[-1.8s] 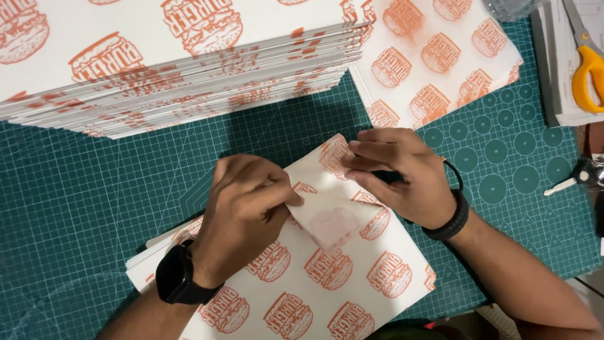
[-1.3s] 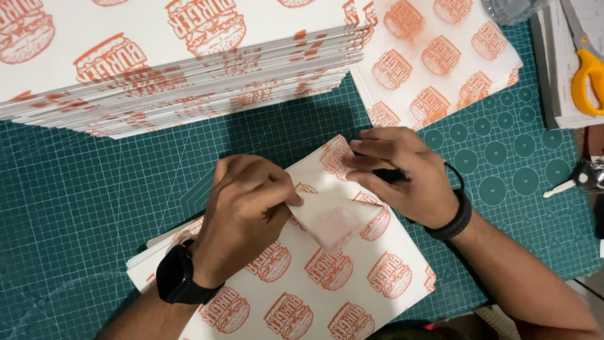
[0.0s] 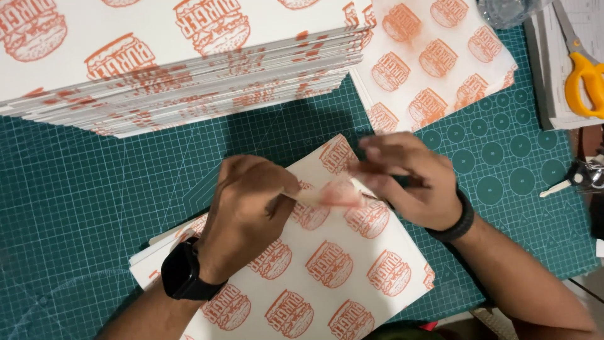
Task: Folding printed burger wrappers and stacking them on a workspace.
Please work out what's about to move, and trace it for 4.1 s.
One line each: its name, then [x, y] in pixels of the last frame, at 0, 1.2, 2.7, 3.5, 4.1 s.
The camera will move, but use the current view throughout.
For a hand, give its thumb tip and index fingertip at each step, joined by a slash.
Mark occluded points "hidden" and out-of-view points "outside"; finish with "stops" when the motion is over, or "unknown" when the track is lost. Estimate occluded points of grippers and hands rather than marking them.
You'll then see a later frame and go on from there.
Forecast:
left hand: [275, 192]/[291, 198] [280, 192]/[300, 195] [287, 191]/[299, 203] [280, 193]/[298, 198] [280, 193]/[297, 199]
right hand: [365, 178]/[369, 162] [355, 174]/[356, 140] [354, 174]/[355, 142] [363, 185]/[366, 150] [366, 184]/[373, 148]

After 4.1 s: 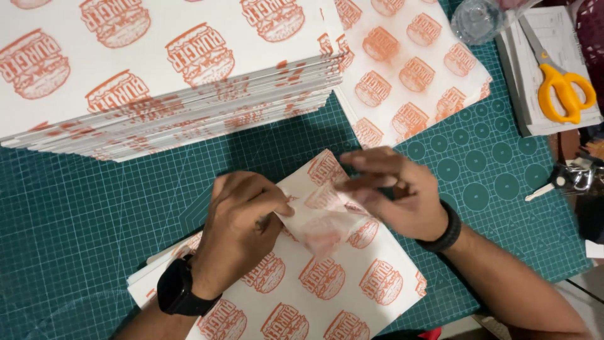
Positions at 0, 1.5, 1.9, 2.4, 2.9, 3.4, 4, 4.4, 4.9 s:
right hand: [351, 197]/[353, 163] [344, 197]/[344, 165] [341, 192]/[338, 160] [341, 187]/[338, 157] [341, 185]/[338, 157] [340, 187]/[339, 153] [343, 185]/[341, 154] [354, 183]/[355, 157] [348, 189]/[348, 160]

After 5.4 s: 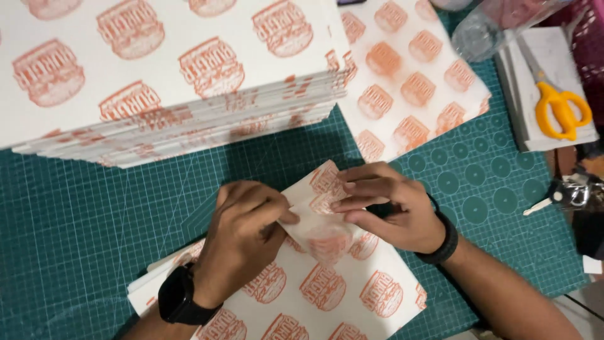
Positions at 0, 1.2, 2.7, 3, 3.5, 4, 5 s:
right hand: [349, 214]/[348, 187] [343, 198]/[339, 173] [345, 196]/[342, 172] [343, 212]/[348, 187] [343, 204]/[343, 184] [339, 200]/[341, 182] [344, 194]/[340, 172]

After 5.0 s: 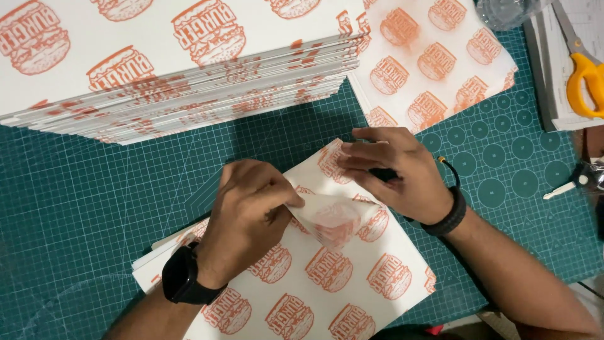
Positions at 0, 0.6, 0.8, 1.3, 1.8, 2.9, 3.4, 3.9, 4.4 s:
right hand: [352, 173]/[349, 150] [352, 177]/[348, 152] [356, 196]/[353, 166] [353, 180]/[347, 164] [351, 174]/[348, 153] [350, 181]/[346, 158] [351, 177]/[347, 154] [350, 176]/[346, 155] [366, 250]/[373, 200]

